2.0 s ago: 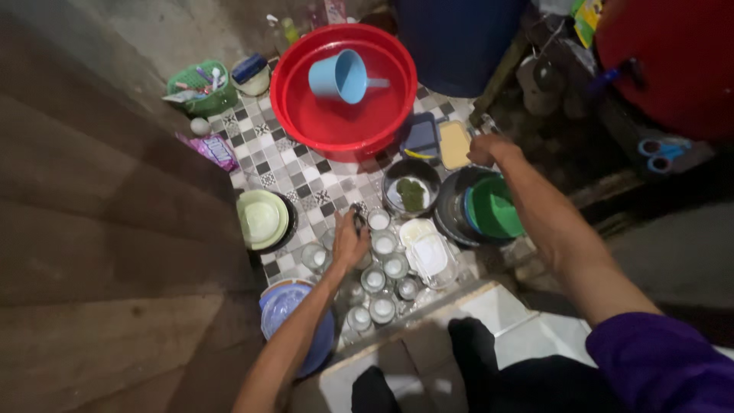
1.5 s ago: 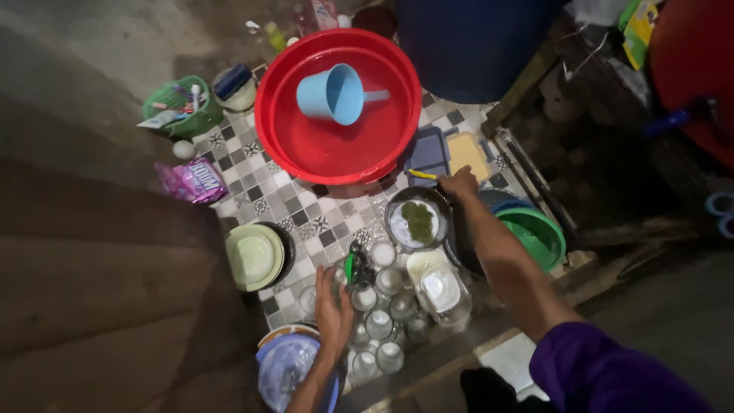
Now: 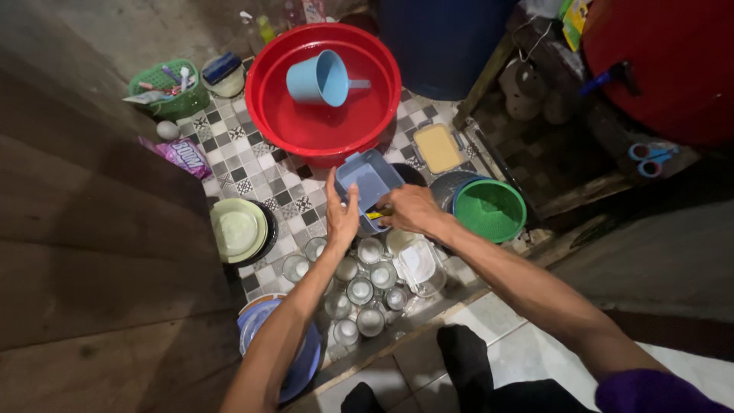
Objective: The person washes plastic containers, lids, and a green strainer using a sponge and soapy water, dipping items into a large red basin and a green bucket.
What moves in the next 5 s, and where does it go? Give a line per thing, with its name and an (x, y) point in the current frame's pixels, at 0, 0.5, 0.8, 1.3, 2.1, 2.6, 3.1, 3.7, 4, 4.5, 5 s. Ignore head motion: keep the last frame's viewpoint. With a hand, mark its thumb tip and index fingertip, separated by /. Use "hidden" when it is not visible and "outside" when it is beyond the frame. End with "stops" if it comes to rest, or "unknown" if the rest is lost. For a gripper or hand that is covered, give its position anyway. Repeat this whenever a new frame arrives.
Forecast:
blue-grey divided lunch box: (369, 187) (349, 194) (352, 197) (346, 206) (291, 248) (304, 242) (368, 225) (407, 222) (409, 217) (432, 235) (407, 249)
small yellow plastic utensil: (375, 215) (384, 157) (514, 132) hidden hidden hidden hidden hidden hidden hidden hidden
light blue water dipper: (319, 79) (319, 79) (319, 79) (319, 79) (319, 79) (286, 106) (325, 121) (414, 160) (428, 162) (446, 132) (354, 90)
left hand: (355, 183)/(331, 165) (328, 192)/(307, 178) (328, 195)/(309, 180) (316, 209)/(303, 189) (260, 247)/(245, 229) (270, 239)/(260, 225) (338, 217)/(332, 198) (381, 201)/(369, 190) (381, 196)/(369, 185) (414, 209)/(406, 200) (382, 236)/(371, 221)
right hand: (384, 224)/(383, 208) (407, 174)/(403, 170) (499, 151)/(516, 132) (363, 211)/(360, 198) (327, 84)/(342, 56) (310, 110)/(304, 102) (356, 111)/(362, 107) (437, 163)/(443, 155) (448, 177)/(456, 170) (474, 149)/(483, 155) (374, 110)/(377, 108)

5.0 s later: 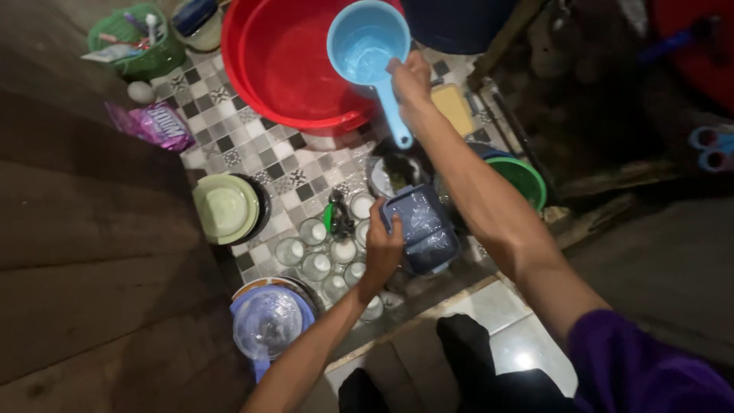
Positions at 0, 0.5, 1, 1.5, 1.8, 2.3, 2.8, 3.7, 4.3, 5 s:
blue-grey divided lunch box: (421, 228) (396, 223) (453, 193) (487, 171) (495, 170) (409, 194) (289, 226) (289, 222) (293, 217) (342, 206)
light blue water dipper: (369, 45) (257, 35) stops
left hand: (395, 215)/(383, 197) (365, 217)/(356, 195) (406, 195)/(396, 184) (465, 200)/(467, 202) (470, 207)/(462, 206) (408, 215)/(382, 181) (277, 243)/(255, 237) (275, 234)/(268, 232) (278, 231)/(273, 227) (316, 213)/(297, 196)
right hand: (391, 63)/(395, 61) (392, 165)/(399, 147) (475, 200)/(486, 177) (518, 194)/(529, 160) (525, 175)/(544, 151) (420, 186)/(425, 174) (381, 181)/(381, 156) (381, 171)/(390, 169) (381, 174)/(386, 174) (388, 134)/(373, 156)

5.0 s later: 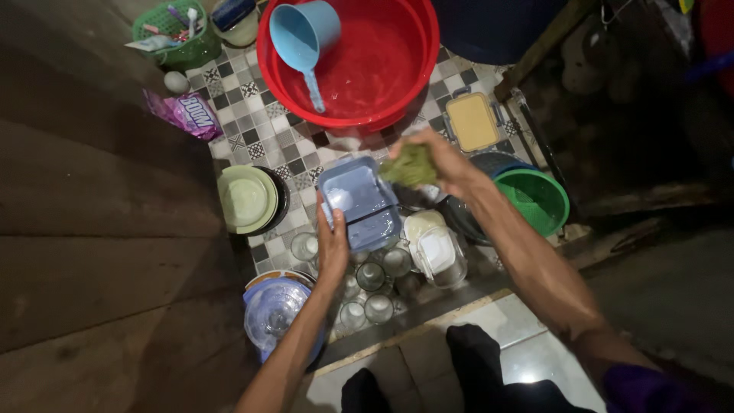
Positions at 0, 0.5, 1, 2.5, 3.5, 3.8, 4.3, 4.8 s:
blue-grey divided lunch box: (360, 204) (366, 190) (346, 212) (345, 207) (316, 185) (319, 186) (322, 191) (327, 192)
green scouring sponge: (409, 168) (342, 173) (350, 177) (341, 182) (314, 224) (327, 206) (322, 235) (337, 221)
left hand: (335, 209)/(316, 192) (346, 200)/(332, 178) (329, 213)/(312, 187) (320, 216)/(314, 195) (290, 206)/(279, 182) (299, 201)/(274, 177) (296, 209)/(274, 180) (303, 209)/(281, 183)
right hand: (411, 135)/(395, 156) (341, 188)/(340, 168) (365, 208)/(362, 198) (358, 184)/(353, 175) (317, 235)/(324, 207) (330, 263)/(324, 224) (319, 250)/(307, 227) (354, 243)/(349, 224)

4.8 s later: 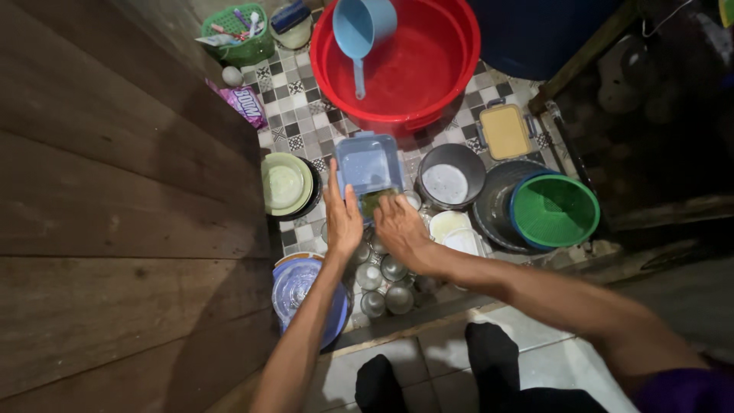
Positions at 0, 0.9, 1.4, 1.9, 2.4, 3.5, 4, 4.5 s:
blue-grey divided lunch box: (369, 174) (361, 175) (361, 173) (366, 173) (347, 167) (365, 187) (378, 169) (370, 193)
green scouring sponge: (374, 203) (364, 208) (354, 205) (349, 200) (364, 182) (374, 159) (350, 151) (372, 201)
left hand: (346, 186)/(329, 163) (332, 180)/(326, 159) (330, 185)/(327, 167) (332, 186)/(329, 173) (326, 181)/(317, 171) (336, 192)/(339, 186) (343, 184)/(359, 190) (339, 196)/(347, 193)
right hand: (387, 226)/(384, 209) (362, 238)/(367, 213) (378, 228)/(356, 208) (363, 236)/(349, 208) (365, 215)/(366, 190) (361, 188)/(379, 174) (365, 180)/(357, 157) (374, 213)/(371, 196)

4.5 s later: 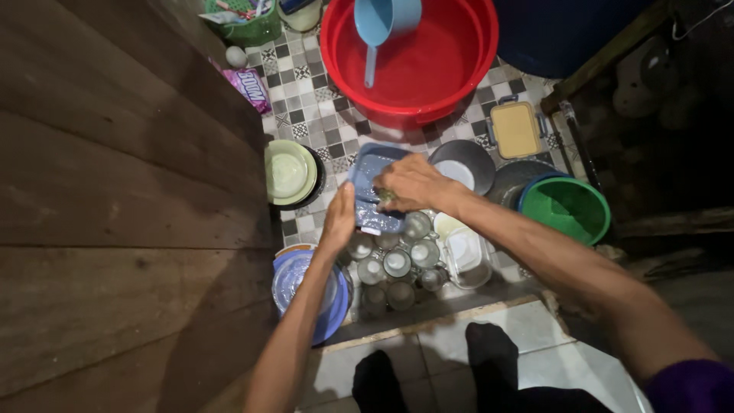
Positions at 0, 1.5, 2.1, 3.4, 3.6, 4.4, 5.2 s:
blue-grey divided lunch box: (382, 188) (370, 157) (369, 159) (385, 203) (385, 201) (377, 196) (373, 206)
green scouring sponge: (385, 196) (396, 192) (433, 160) (382, 162) (391, 151) (400, 168) (385, 189)
left hand: (350, 189)/(357, 186) (361, 186)/(381, 183) (362, 181)/(325, 185) (371, 192)/(367, 172) (376, 195)/(373, 176) (375, 187)/(368, 196) (357, 180)/(353, 204)
right hand: (387, 209)/(385, 191) (376, 187)/(392, 168) (420, 161)/(433, 145) (379, 170)/(377, 165) (377, 155)/(375, 143) (382, 160)/(398, 170) (373, 174)/(372, 177)

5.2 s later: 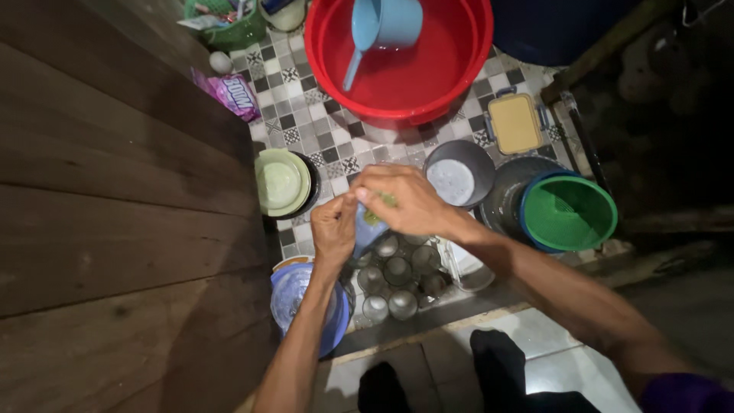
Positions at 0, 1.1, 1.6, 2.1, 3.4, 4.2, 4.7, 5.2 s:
blue-grey divided lunch box: (368, 224) (383, 195) (361, 187) (390, 210) (335, 142) (337, 134) stops
green scouring sponge: (380, 208) (386, 144) (368, 156) (407, 145) (451, 182) (495, 136) (537, 114) (528, 135)
yellow lid with grey clips: (515, 123) (515, 123) (515, 123) (515, 123) (515, 123) (515, 115) (514, 104) (484, 105)
left hand: (350, 198)/(348, 221) (352, 187)/(372, 180) (335, 189)/(355, 179) (352, 205)/(371, 202) (342, 160)/(343, 152) (372, 162)/(368, 147) (394, 168)/(394, 155) (390, 153)/(407, 160)
right hand: (366, 193)/(365, 195) (380, 148)/(379, 135) (371, 168)/(364, 135) (419, 125)/(400, 130) (450, 169)/(448, 179) (484, 138)/(501, 131) (526, 118)/(535, 114) (512, 141)/(508, 132)

